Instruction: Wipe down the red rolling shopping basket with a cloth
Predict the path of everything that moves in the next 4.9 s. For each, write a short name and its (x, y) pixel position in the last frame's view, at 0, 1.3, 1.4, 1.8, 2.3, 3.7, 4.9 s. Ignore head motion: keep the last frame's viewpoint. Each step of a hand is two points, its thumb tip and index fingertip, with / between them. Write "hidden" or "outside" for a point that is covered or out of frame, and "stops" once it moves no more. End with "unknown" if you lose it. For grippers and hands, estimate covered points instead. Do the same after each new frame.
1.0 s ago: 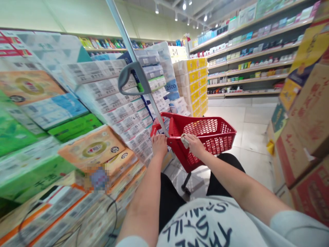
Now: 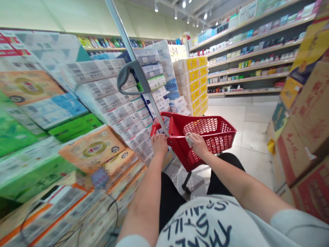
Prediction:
red rolling shopping basket: (197, 135) (194, 141) (194, 141) (198, 139) (196, 140) (198, 139) (197, 136)
small whitish cloth: (189, 140) (198, 136) (198, 137) (173, 136) (205, 137) (172, 141) (191, 140)
right hand: (192, 141)/(186, 135) (202, 141)/(198, 135) (201, 140)/(198, 135) (176, 140)/(171, 135) (209, 138)/(205, 133) (174, 141)/(170, 134) (195, 142)/(190, 135)

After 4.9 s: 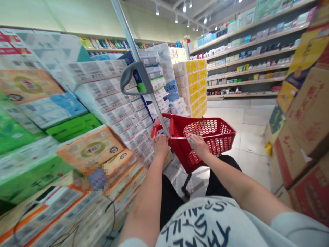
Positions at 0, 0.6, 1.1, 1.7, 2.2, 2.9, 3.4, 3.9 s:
small whitish cloth: (190, 141) (172, 141) (200, 139) (176, 141) (200, 138) (203, 142) (176, 141) (200, 141)
right hand: (194, 144)/(189, 137) (179, 145)/(173, 135) (202, 143)/(198, 134) (177, 142)/(172, 136) (202, 143)/(197, 135) (208, 145)/(203, 136) (182, 144)/(177, 136) (203, 145)/(198, 135)

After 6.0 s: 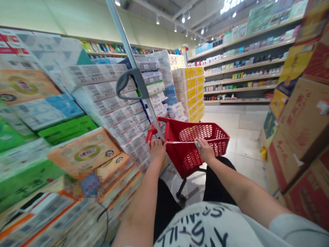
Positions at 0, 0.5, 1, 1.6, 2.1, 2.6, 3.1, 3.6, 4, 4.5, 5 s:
small whitish cloth: (197, 144) (173, 147) (191, 146) (170, 147) (182, 148) (172, 149) (183, 148) (183, 145) (184, 145) (192, 145) (175, 154)
right hand: (200, 147)/(196, 140) (179, 150)/(174, 140) (197, 149)/(192, 141) (174, 150)/(169, 142) (186, 149)/(181, 143) (179, 150)/(173, 146) (184, 149)/(179, 147) (186, 148)/(181, 146) (186, 147)/(182, 147) (194, 145)/(190, 146) (178, 159)/(175, 158)

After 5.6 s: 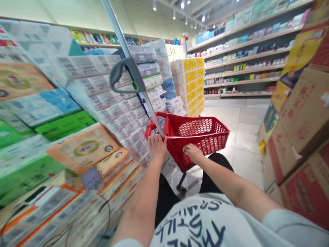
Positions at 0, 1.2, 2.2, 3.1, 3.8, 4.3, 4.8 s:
small whitish cloth: (185, 150) (170, 138) (165, 141) (167, 146) (174, 146) (179, 142) (186, 140)
right hand: (185, 150)/(182, 150) (172, 140)/(168, 139) (168, 147)/(164, 146) (169, 154)/(168, 155) (175, 145)/(171, 143) (182, 144)/(177, 141) (190, 141)/(186, 139)

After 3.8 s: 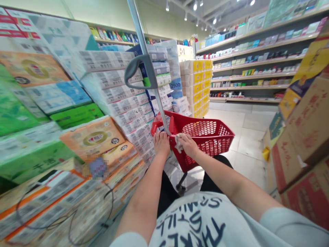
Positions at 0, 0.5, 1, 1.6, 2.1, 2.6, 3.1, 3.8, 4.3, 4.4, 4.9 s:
small whitish cloth: (178, 143) (183, 141) (191, 140) (196, 146) (199, 142) (193, 142) (182, 137) (174, 143) stops
right hand: (180, 143)/(176, 141) (186, 142)/(182, 139) (194, 140)/(190, 138) (201, 141)/(198, 142) (200, 141)/(199, 141) (195, 140)/(192, 138) (185, 138)/(181, 135) (178, 143)/(171, 142) (177, 147)/(171, 142) (175, 149)/(171, 143) (175, 143)/(173, 140)

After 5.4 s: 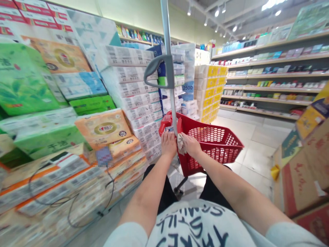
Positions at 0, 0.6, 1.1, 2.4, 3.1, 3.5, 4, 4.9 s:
red rolling shopping basket: (204, 144) (204, 143) (205, 145) (204, 143) (204, 144) (203, 144) (200, 141) (197, 145)
small whitish cloth: (181, 143) (178, 139) (186, 129) hidden hidden hidden hidden hidden
left hand: (176, 138)/(175, 133) (174, 139)/(174, 134) (175, 139)/(175, 134) (175, 139)/(174, 134) (175, 138)/(174, 131) (175, 134)/(173, 129) (172, 131)/(170, 126) (162, 133)/(158, 126)
right hand: (184, 140)/(180, 134) (180, 138)/(178, 131) (188, 134)/(183, 127) (187, 141)/(183, 140) (192, 144)/(187, 138) (194, 141)/(191, 139) (193, 141)/(189, 139) (184, 144)/(180, 137)

